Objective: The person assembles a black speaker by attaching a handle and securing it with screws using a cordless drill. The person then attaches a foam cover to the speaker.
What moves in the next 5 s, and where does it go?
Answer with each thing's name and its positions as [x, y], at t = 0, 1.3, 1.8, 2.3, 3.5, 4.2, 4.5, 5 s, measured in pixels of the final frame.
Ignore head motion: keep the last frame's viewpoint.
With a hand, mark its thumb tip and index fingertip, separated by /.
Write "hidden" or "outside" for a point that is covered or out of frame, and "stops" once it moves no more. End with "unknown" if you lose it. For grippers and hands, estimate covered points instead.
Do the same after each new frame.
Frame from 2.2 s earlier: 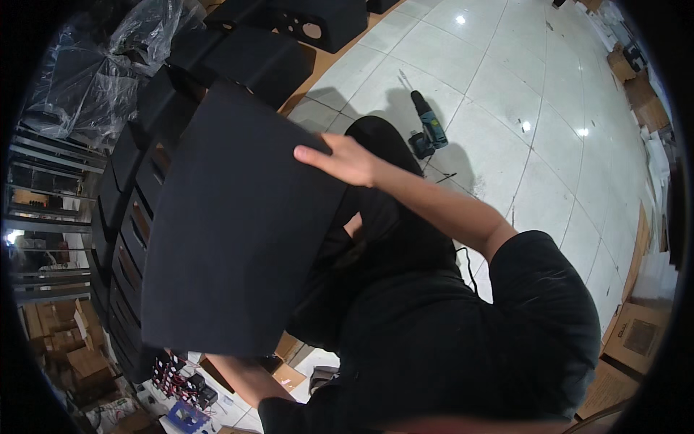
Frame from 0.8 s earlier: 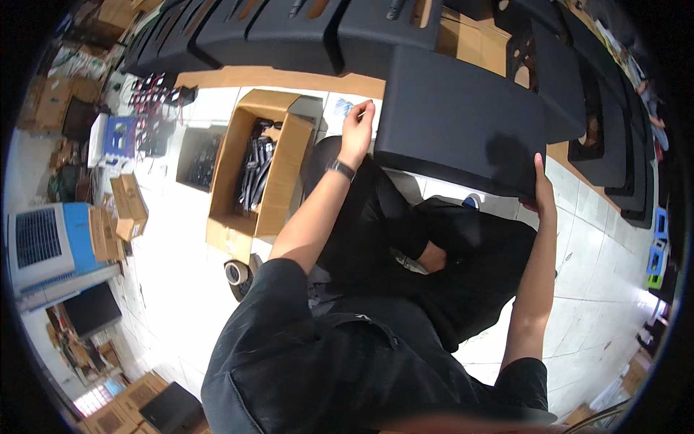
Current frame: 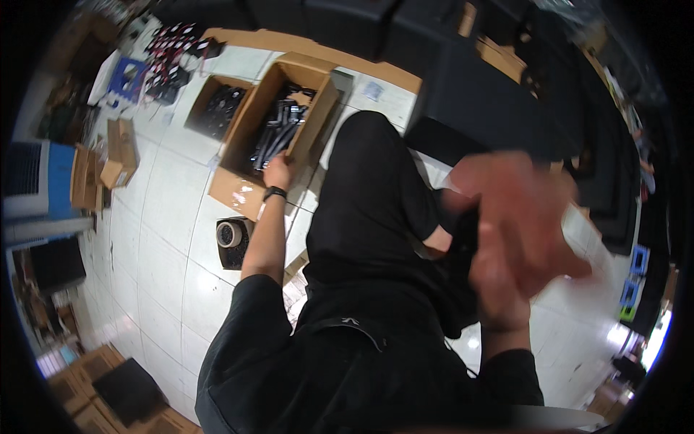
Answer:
left hand: [296, 160]/[290, 150] [247, 140]/[238, 130] [234, 134]/[232, 133] [211, 131]/[217, 121] [340, 141]/[355, 136] [307, 165]/[319, 167] [274, 166]/[288, 159] [280, 144]/[282, 141]
right hand: [463, 246]/[464, 158] [440, 134]/[459, 95] unknown

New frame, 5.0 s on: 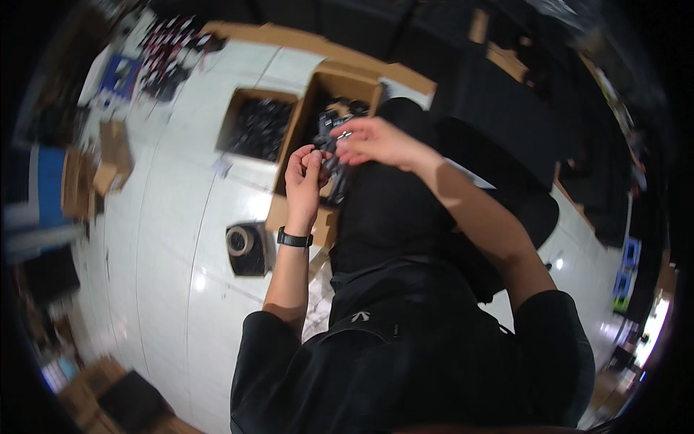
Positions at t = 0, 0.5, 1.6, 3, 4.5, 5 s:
small black rubber foot: hidden [472, 169] [537, 170] [543, 180] [540, 175] [540, 173]
left hand: [319, 152]/[318, 148] [460, 172]/[468, 153] [490, 109]/[495, 91] [495, 99]/[494, 88] [538, 179]/[539, 170] [537, 178]/[538, 169]
right hand: [337, 144]/[330, 134] [476, 171]/[476, 161] [536, 178]/[550, 161] [534, 191]/[554, 177] [517, 193]/[547, 170] [518, 191]/[548, 169]

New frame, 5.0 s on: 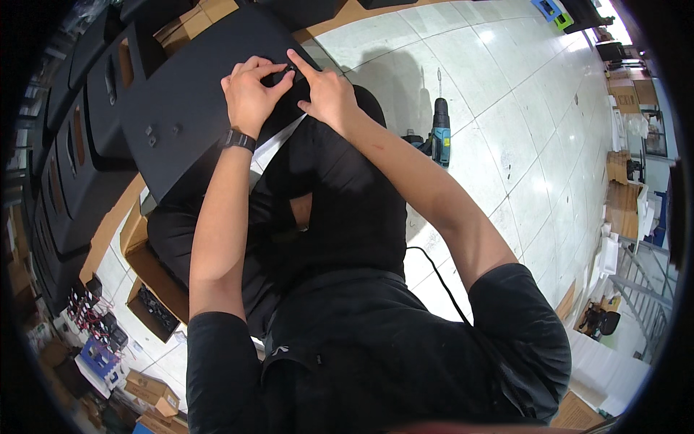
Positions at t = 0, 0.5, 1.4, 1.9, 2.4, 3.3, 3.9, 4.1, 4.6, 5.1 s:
small black rubber foot: [176, 129] [176, 129] [176, 129] [176, 129] [176, 129] [176, 129] [176, 129] [176, 129] [168, 149] [163, 167]
left hand: [290, 77]/[282, 68] [287, 87]/[286, 62] [281, 112]/[300, 72] [281, 116]/[301, 72] [285, 113]/[298, 71] [291, 79]/[282, 61] [290, 99]/[298, 76] [293, 96]/[302, 73] [184, 128]/[178, 112] [167, 175]/[151, 150]
right hand: [302, 104]/[292, 51] [304, 105]/[293, 51] [309, 102]/[293, 52] [310, 101]/[293, 52] [309, 102]/[293, 51] [306, 102]/[293, 50] [309, 99]/[291, 52] [311, 98]/[294, 50] [318, 94]/[331, 40] [212, 181]/[183, 135]

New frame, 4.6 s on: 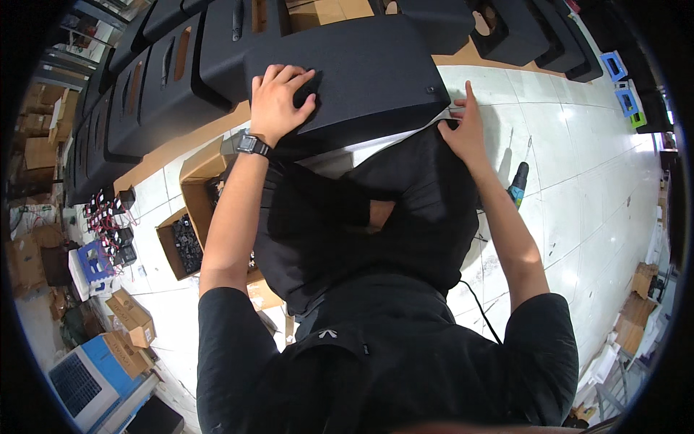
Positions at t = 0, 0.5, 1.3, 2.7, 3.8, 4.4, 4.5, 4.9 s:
small black rubber foot: [297, 104] [281, 117] [276, 126] stops
left hand: [317, 93]/[317, 76] [278, 126]/[275, 96] [276, 130]/[268, 107] [298, 164]/[265, 116] stops
right hand: [437, 120]/[464, 80] [317, 152]/[312, 99] [331, 149]/[292, 134] [322, 151]/[279, 139] [320, 147]/[280, 137] stops

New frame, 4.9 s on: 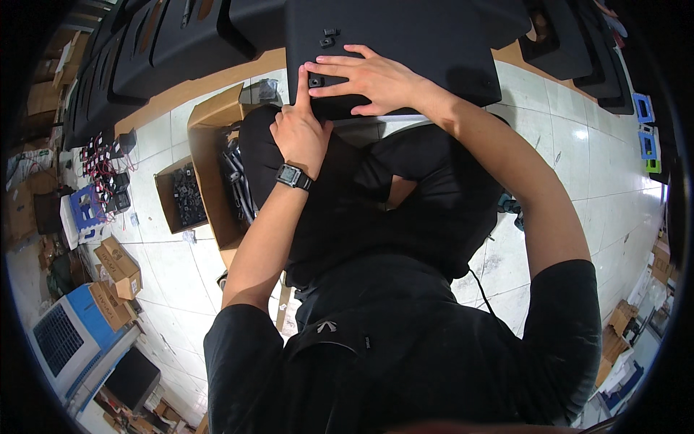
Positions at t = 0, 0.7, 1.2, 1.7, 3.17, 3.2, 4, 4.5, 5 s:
small black rubber foot: [326, 42] [326, 42] [319, 39] [314, 14] outside stops
small black rubber foot: [331, 33] [331, 33] [336, 34] hidden [348, 12] stops
left hand: [326, 126]/[301, 70] [317, 117]/[282, 68] [321, 47]/[306, 47] [309, 26]/[306, 2] [322, 24]/[293, 7] [323, 24]/[293, 7] [324, 24]/[299, 3] [325, 22]/[298, 3] [329, 16]/outside
right hand: [355, 107]/[313, 96] [365, 107]/[337, 80] [337, 41]/[321, 20] [345, 17]/outside [323, 13]/[301, 2] [324, 13]/[301, 3] [325, 11]/[303, 0] stops

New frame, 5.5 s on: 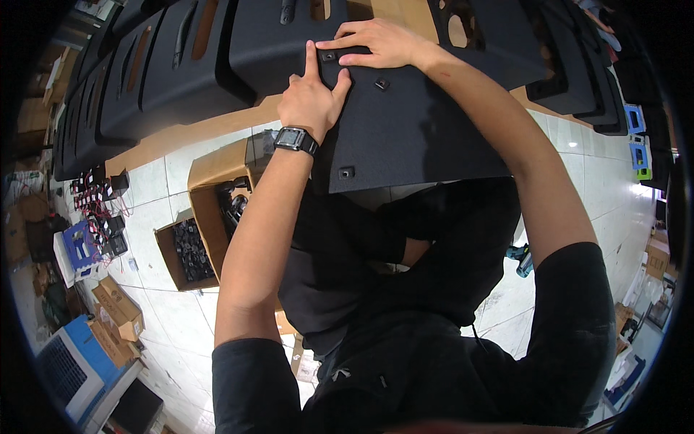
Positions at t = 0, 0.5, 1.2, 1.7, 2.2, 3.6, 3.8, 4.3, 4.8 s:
small black rubber foot: [382, 85] [382, 85] [382, 85] [382, 85] [382, 85] [382, 85] [393, 85] [496, 67] [491, 67]
left hand: [348, 73]/[306, 46] [350, 73]/[307, 44] [349, 77]/[309, 48] [329, 68]/[310, 50] [320, 61]/[312, 51] [336, 73]/[300, 48] [335, 70]/[291, 42] [438, 74]/[437, 53] [458, 70]/[452, 47]
right hand: [343, 62]/[323, 47] [332, 61]/[331, 49] [346, 63]/[324, 49] [344, 63]/[318, 48] [343, 63]/[318, 47] [371, 50]/[363, 29] [374, 91]/[377, 75] [479, 65]/[479, 55] [476, 67]/[489, 46]

